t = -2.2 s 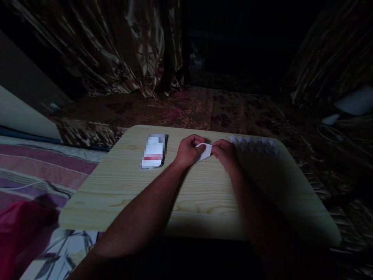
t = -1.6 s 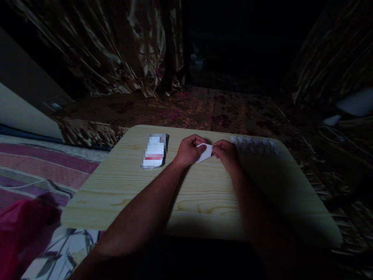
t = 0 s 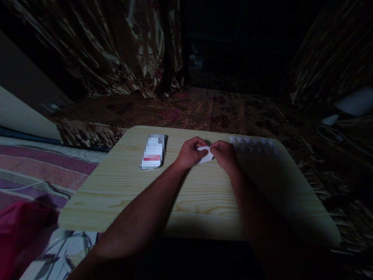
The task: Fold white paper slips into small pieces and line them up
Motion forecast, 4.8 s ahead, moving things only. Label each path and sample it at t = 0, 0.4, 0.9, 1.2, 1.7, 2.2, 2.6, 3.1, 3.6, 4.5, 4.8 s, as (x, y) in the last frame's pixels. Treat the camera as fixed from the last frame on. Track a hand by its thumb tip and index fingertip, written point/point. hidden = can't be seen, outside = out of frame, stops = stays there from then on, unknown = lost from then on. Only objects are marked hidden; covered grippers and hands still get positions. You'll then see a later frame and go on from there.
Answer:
left hand: (209, 152)/(206, 147) (210, 153)/(206, 148) (211, 154)/(208, 148) (211, 155)/(208, 148) (209, 153)/(207, 147) (206, 149)/(202, 144) (204, 145)/(200, 141) (206, 147)/(203, 141) (206, 146)/(204, 146) (206, 146)/(204, 147) (203, 144)/(202, 144)

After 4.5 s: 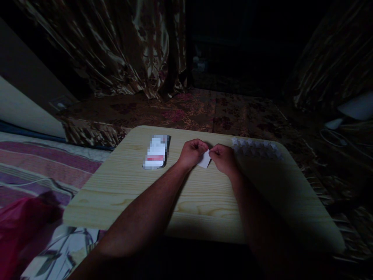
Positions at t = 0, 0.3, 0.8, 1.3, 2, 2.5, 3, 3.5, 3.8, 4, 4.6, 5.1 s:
white paper slip: (205, 159) (205, 156) (210, 143) (210, 144) (209, 146) (210, 143) (209, 145) (212, 146) stops
left hand: (209, 147)/(207, 148) (206, 145)/(205, 145) (204, 144)/(202, 138) (206, 143)/(204, 145) (209, 144)/(207, 142) (206, 142)/(205, 140) (209, 144)/(208, 142) (208, 146)/(211, 143) stops
right hand: (211, 153)/(210, 154) (211, 151)/(210, 154) (214, 146)/(213, 146) (220, 140)/(215, 146) (216, 145)/(214, 142) (216, 145)/(214, 142) (212, 146)/(214, 143) (211, 148)/(213, 145) (210, 149)/(213, 146) (209, 150)/(212, 146) (215, 146)/(215, 147) (215, 146)/(216, 148)

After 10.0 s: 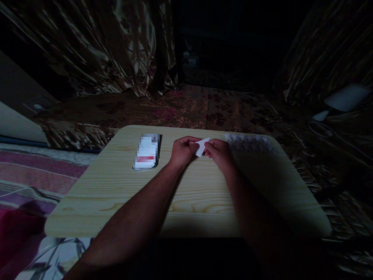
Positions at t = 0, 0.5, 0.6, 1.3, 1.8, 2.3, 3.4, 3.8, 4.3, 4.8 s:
right hand: (205, 143)/(205, 148) (202, 147)/(203, 152) (202, 147)/(203, 152) (200, 150)/(201, 154) (199, 150)/(200, 154) (198, 149)/(199, 154) (197, 151)/(200, 157) (197, 150)/(197, 156) (201, 148)/(202, 155) (204, 147)/(204, 155)

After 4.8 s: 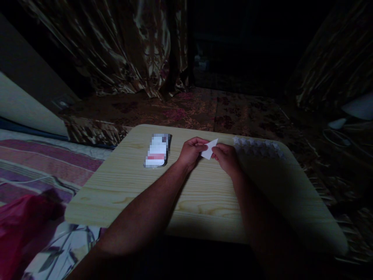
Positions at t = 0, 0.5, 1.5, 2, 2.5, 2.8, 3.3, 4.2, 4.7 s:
right hand: (214, 149)/(213, 156) (215, 148)/(216, 154) (221, 145)/(222, 146) (221, 144)/(222, 146) (215, 147)/(219, 150) (214, 148)/(212, 147) (215, 151)/(212, 150) (213, 147)/(213, 148) (213, 148)/(214, 149)

